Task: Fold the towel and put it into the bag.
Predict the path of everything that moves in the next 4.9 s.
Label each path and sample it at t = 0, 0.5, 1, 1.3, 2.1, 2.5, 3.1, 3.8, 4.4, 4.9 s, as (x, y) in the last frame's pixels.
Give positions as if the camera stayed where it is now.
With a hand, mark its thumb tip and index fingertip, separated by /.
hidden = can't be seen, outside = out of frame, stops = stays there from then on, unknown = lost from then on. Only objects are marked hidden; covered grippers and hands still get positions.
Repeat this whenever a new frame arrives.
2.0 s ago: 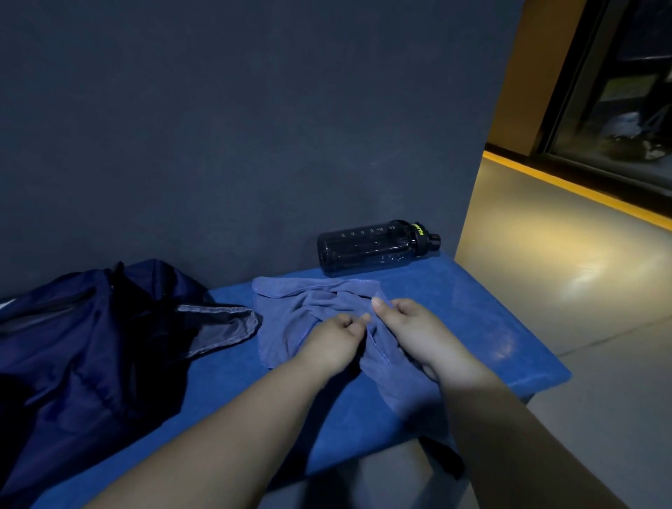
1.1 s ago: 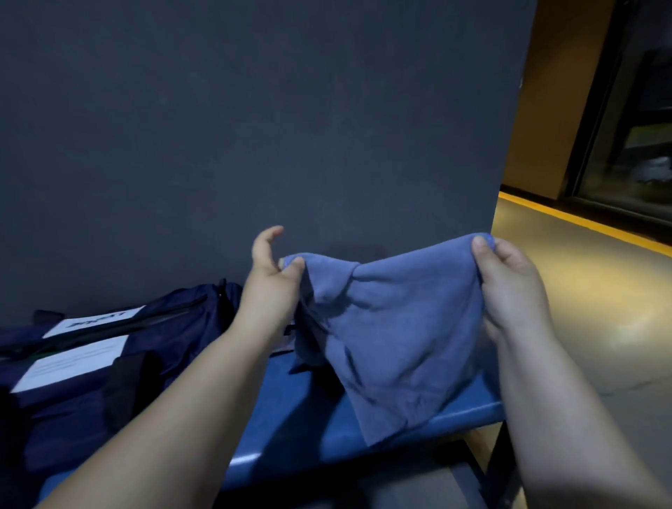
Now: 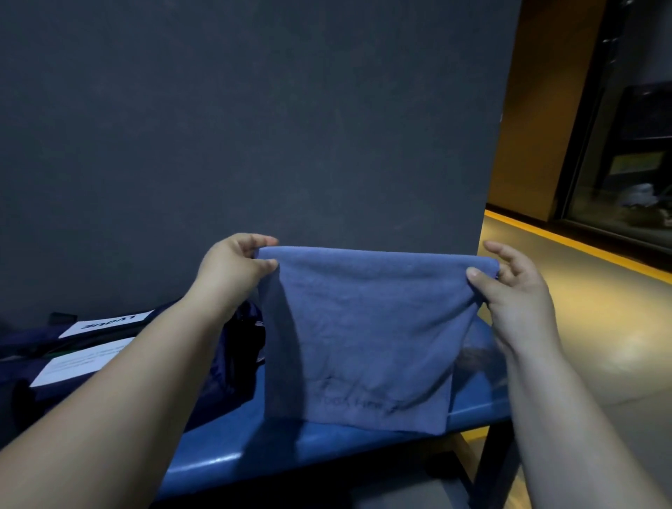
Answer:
purple-blue towel: (370, 336) (375, 316) (382, 366) (385, 375) (394, 377) (395, 376) (394, 370) (397, 371) (398, 372) (403, 371)
left hand: (272, 261)/(275, 241) (261, 243)/(257, 249) (297, 276)/(294, 285) (310, 291)/(306, 295) (367, 331)/(355, 304) (366, 342)/(358, 326) (315, 376)/(315, 390) (328, 391)/(318, 391) (325, 396)/(309, 390) (323, 394)/(306, 389)
right hand: (468, 272)/(483, 244) (498, 249)/(501, 249) (479, 275)/(481, 278) (476, 292)/(475, 292) (417, 325)/(428, 295) (422, 342)/(436, 321) (474, 403)/(489, 414) (465, 396)/(488, 409) (491, 392)/(498, 407) (498, 399)/(505, 409)

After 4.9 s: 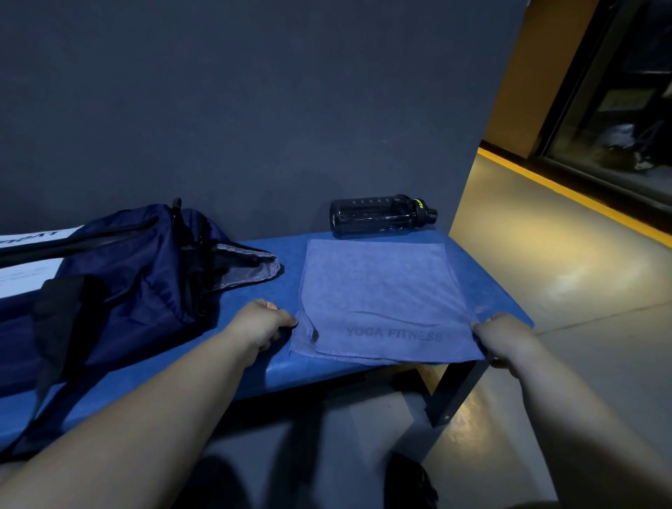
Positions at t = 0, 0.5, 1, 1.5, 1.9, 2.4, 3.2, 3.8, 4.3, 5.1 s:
purple-blue towel: (382, 299) (382, 302) (383, 304) (380, 301) (380, 294) (374, 290) (362, 293) (362, 287) (361, 292) (363, 286)
left hand: (296, 322)/(277, 317) (308, 323)/(287, 311) (297, 339)/(315, 338) (292, 344)/(317, 334) (303, 317)/(307, 320) (295, 280)/(293, 274) (283, 295)/(271, 279) (345, 309)/(347, 287) (325, 317)/(319, 287) (289, 307)/(293, 301)
right hand: (475, 327)/(481, 336) (459, 334)/(475, 337) (464, 326)/(461, 321) (465, 359)/(438, 313) (454, 316)/(456, 315) (456, 282)/(449, 289) (433, 281)/(449, 296) (362, 302)/(360, 282) (401, 307)/(409, 280) (444, 305)/(436, 304)

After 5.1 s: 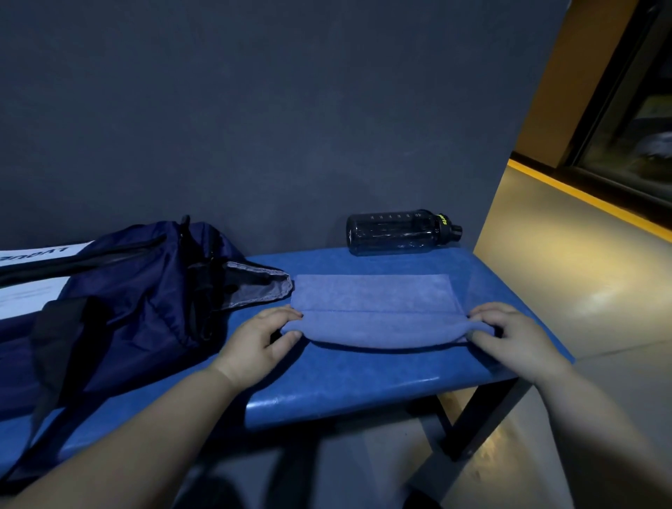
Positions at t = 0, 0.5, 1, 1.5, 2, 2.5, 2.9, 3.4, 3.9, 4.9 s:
purple-blue towel: (380, 312) (382, 325) (382, 325) (378, 323) (391, 327) (383, 327) (377, 321) (365, 321) (372, 322) (347, 322)
left hand: (299, 333)/(304, 325) (290, 281)/(299, 308) (301, 312)/(291, 281) (372, 323)/(364, 298) (358, 327)/(337, 295) (411, 332)/(406, 304) (403, 308)/(399, 292) (366, 313)/(365, 277) (370, 327)/(362, 295) (336, 282)/(318, 272)
right hand: (470, 335)/(462, 334) (464, 288)/(469, 303) (453, 302)/(478, 282) (373, 327)/(383, 296) (432, 315)/(444, 294) (442, 326)/(475, 331) (445, 272)/(425, 298) (396, 310)/(377, 311) (388, 322)/(387, 297) (345, 312)/(339, 298)

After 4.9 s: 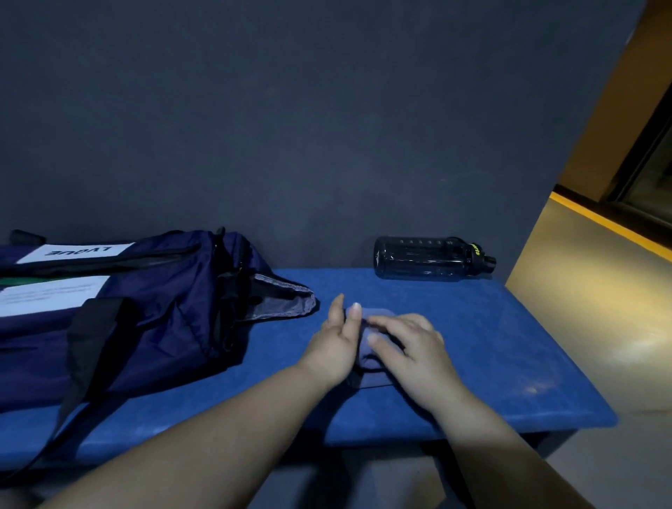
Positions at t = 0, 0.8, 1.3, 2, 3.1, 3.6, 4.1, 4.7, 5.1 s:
purple-blue towel: (370, 348) (371, 350) (325, 293) (153, 229) (128, 258) (158, 269) (158, 269) (245, 277) (308, 289)
navy duffel bag: (110, 317) (110, 317) (110, 317) outside outside (52, 327) (80, 330) (183, 337) (250, 340)
left hand: (362, 305)/(343, 292) (356, 342)/(341, 310) (312, 286)/(296, 268) (80, 249)/(91, 256) (56, 254)/(46, 258) (98, 272)/(90, 263) (49, 252)/(33, 234) (161, 274)/(144, 250) (238, 288)/(218, 263)
right hand: (369, 340)/(363, 323) (372, 347)/(397, 338) (321, 298)/(328, 270) (133, 224)/(162, 208) (104, 252)/(143, 268) (161, 237)/(208, 235) (203, 244)/(220, 267) (301, 255)/(314, 264) (363, 273)/(381, 282)

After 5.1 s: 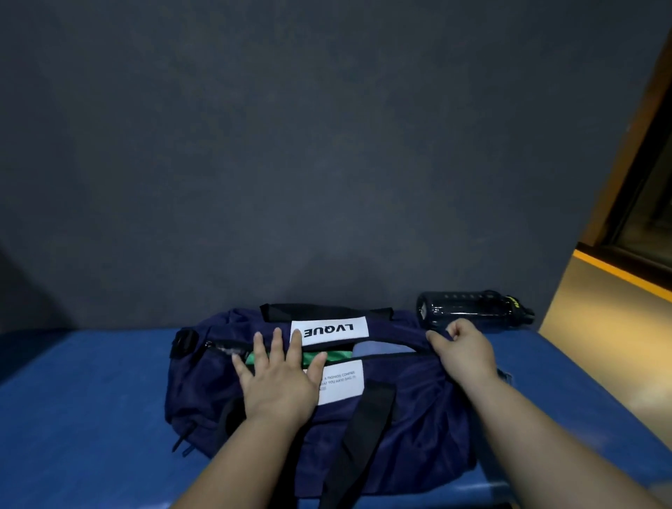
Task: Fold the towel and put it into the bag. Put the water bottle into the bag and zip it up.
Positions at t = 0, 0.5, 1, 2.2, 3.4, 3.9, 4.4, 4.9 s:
purple-blue towel: (380, 348) (366, 351) stops
dark translucent water bottle: (472, 311) (472, 311) (467, 313) (505, 332) (494, 376) (469, 379) (469, 382) (463, 382)
navy duffel bag: (323, 401) (307, 396) (307, 396) (292, 394) (301, 387) (301, 392) (298, 394) (304, 386)
left hand: (320, 350)/(293, 325) (429, 316)/(408, 296) (439, 340)/(417, 325) (429, 362)/(441, 365) (428, 327)/(425, 340) (439, 358)/(446, 356) (442, 418)/(447, 407) (452, 406)/(460, 375)
right hand: (429, 331)/(448, 340) (462, 312)/(458, 328) (503, 320)/(494, 290) (515, 364)/(533, 339) (507, 412)/(516, 370) (491, 425)/(465, 362) (491, 444)/(494, 399) (463, 404)/(466, 408)

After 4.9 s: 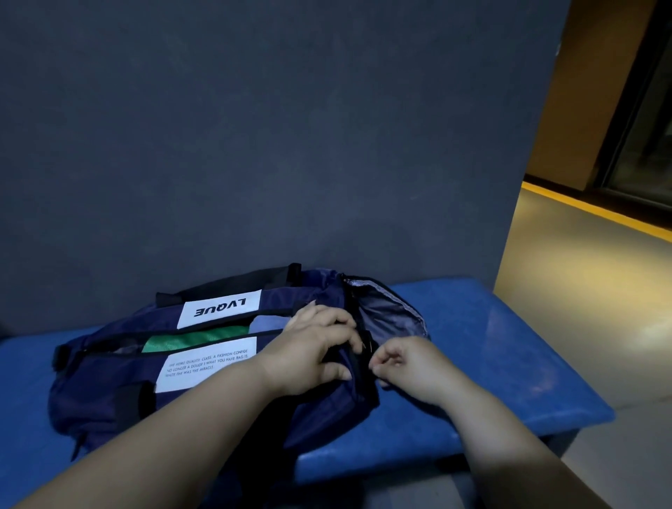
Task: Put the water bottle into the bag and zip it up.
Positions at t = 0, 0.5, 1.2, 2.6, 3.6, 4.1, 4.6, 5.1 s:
navy duffel bag: (215, 367) (215, 366) (221, 370) (256, 360) (214, 367) (214, 368) (224, 369) (218, 371)
left hand: (353, 373)/(364, 341) (353, 373)/(350, 301) (353, 371)/(347, 302) (63, 343)/(64, 353) (29, 321)/(45, 315) (38, 314)/(31, 322) (35, 316)/(22, 327) (34, 326)/(26, 334)
right hand: (373, 369)/(372, 373) (388, 324)/(385, 308) (368, 305)/(362, 315) (58, 373)/(94, 357) (39, 308)/(74, 332) (66, 298)/(82, 326) (103, 293)/(109, 315) (169, 287)/(176, 311)

